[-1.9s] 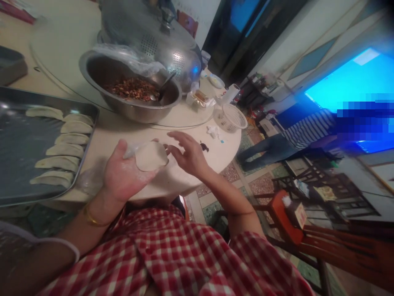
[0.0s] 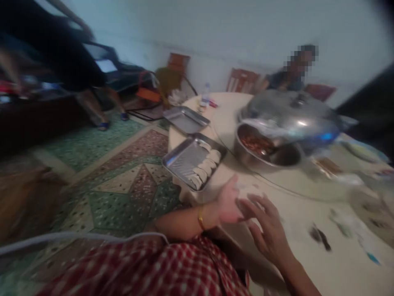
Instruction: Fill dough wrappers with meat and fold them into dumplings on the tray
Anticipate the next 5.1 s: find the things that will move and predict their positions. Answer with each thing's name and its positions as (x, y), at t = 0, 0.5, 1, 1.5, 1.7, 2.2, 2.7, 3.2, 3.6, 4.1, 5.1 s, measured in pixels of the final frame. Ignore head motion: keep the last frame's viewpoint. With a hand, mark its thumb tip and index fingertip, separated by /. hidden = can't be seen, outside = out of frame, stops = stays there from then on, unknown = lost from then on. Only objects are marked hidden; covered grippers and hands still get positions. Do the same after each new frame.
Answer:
round dough wrapper: (249, 196) (251, 191) (252, 186) (251, 177) (249, 177) (249, 174) stops
long metal spoon: (280, 148) (280, 148) (280, 148) (280, 148) (281, 141) (275, 144) (257, 133) (255, 133) (254, 133) (252, 133) (248, 137)
left hand: (236, 174)/(257, 182) (238, 168)/(259, 182) (240, 160)/(263, 173) (247, 156)/(259, 165) (245, 156)/(259, 165) (239, 159)/(262, 163) (239, 156)/(259, 161) (238, 156)/(256, 163) (239, 156)/(256, 161) (237, 157)/(258, 161) (236, 159)/(257, 163)
right hand: (245, 216)/(240, 197) (255, 209)/(245, 205) (251, 207)/(242, 198) (306, 152)/(299, 151) (300, 137)/(295, 138) (289, 135)/(287, 137) (261, 125)/(257, 127) (252, 123)/(248, 128) (254, 124)/(250, 130) (257, 127)/(251, 131) (258, 131)/(252, 134)

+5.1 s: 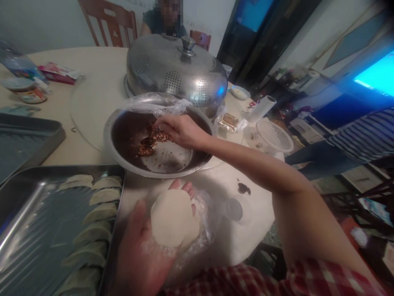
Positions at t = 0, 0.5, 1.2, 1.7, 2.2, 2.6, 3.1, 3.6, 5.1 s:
round dough wrapper: (171, 217) (171, 217) (166, 200) (170, 202) (172, 200) (174, 204) stops
long metal spoon: (153, 136) (154, 142) (185, 130) (200, 211) (200, 260) (200, 222) (199, 227) (213, 215) (197, 161)
left hand: (144, 199)/(177, 183) (144, 197)/(178, 183) (144, 191)/(171, 176) (141, 187)/(172, 175) (144, 188)/(173, 177) (145, 188)/(176, 176) (146, 186)/(175, 175) (146, 186)/(177, 177) (140, 188)/(175, 178)
right hand: (158, 124)/(153, 130) (162, 128)/(160, 138) (210, 122)/(207, 123) (245, 201)/(229, 198) (275, 267)/(244, 265) (249, 226)/(229, 235) (255, 226)/(234, 230) (262, 205)/(248, 207) (235, 147)/(224, 147)

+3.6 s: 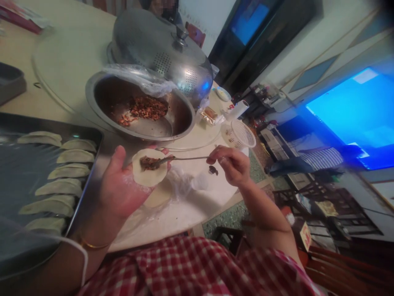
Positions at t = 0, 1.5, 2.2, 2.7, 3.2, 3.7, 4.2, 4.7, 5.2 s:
long metal spoon: (182, 159) (175, 123) (141, 102) (137, 103) (135, 94) (178, 155) (182, 156) (186, 148) (182, 148)
right hand: (217, 159)/(208, 161) (205, 116)/(198, 119) (146, 88)/(145, 101) (142, 91)/(142, 97) (169, 90)/(165, 92) (209, 163)/(195, 164) (217, 165)/(203, 163) (218, 155)/(206, 154) (212, 154)/(202, 153)

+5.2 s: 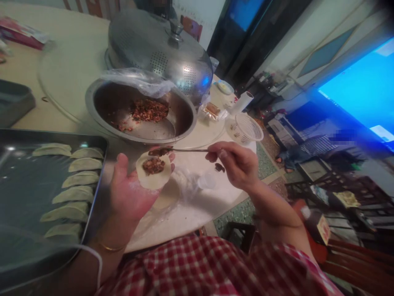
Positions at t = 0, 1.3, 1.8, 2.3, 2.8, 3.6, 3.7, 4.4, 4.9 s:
round dough wrapper: (153, 170) (158, 172) (172, 184) (178, 199) (183, 199) (183, 194) (183, 192) (185, 195) (183, 191)
long metal spoon: (183, 150) (163, 95) (165, 92) stops
left hand: (123, 152)/(155, 147) (134, 155)/(162, 150) (151, 165)/(174, 160) (160, 180)/(182, 172) (164, 180)/(187, 173) (162, 174)/(188, 169) (161, 174)/(189, 169) (163, 179)/(191, 171) (158, 175)/(184, 168)
right hand: (215, 155)/(205, 154) (166, 73)/(168, 83) (214, 184)/(209, 176) (220, 179)/(213, 170) (196, 220)/(192, 194) (214, 183)/(207, 175) (208, 203)/(203, 185) (179, 255)/(173, 216) (204, 179)/(202, 176)

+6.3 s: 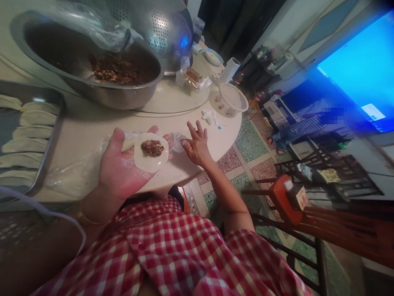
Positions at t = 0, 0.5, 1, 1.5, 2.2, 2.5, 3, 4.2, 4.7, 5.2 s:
round dough wrapper: (151, 152) (159, 160) (160, 165) (160, 165) (165, 166) (170, 170) (154, 150) (145, 148) (149, 146) (154, 152)
left hand: (119, 126)/(155, 129) (137, 133)/(165, 134) (135, 134)/(170, 139) (135, 134)/(171, 139) (141, 136)/(174, 145) (150, 138)/(176, 142) (126, 125)/(158, 129) (118, 122)/(147, 127) (118, 120)/(152, 123) (119, 125)/(159, 128)
right hand: (179, 141)/(179, 142) (153, 181)/(143, 164) (156, 146)/(147, 151) (178, 133)/(155, 145) (184, 148)/(161, 146) (172, 146)/(158, 149) (181, 164)/(177, 158) (201, 115)/(205, 112) (209, 120)/(212, 114) (171, 164)/(164, 160)

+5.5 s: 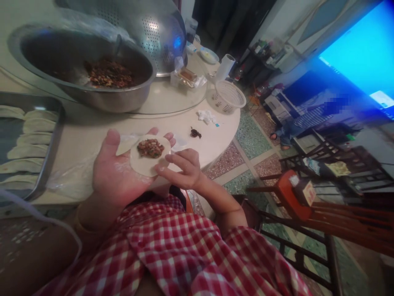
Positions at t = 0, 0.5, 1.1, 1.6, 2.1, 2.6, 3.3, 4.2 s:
round dough wrapper: (150, 154) (151, 161) (153, 172) (157, 171) (156, 171) (157, 167) (153, 159) (148, 156)
left hand: (116, 130)/(156, 132) (148, 142)/(164, 138) (165, 162)/(164, 161) (166, 163)/(165, 156) (165, 161)/(160, 139) (159, 163)/(159, 153) (152, 159)/(152, 159) (144, 157)/(147, 157)
right hand: (160, 169)/(149, 173) (153, 179)/(150, 177) (159, 174)/(159, 174) (161, 167)/(162, 167) (154, 166)/(153, 160) (156, 165)/(159, 163) (159, 154)/(152, 153) (155, 150)/(148, 152)

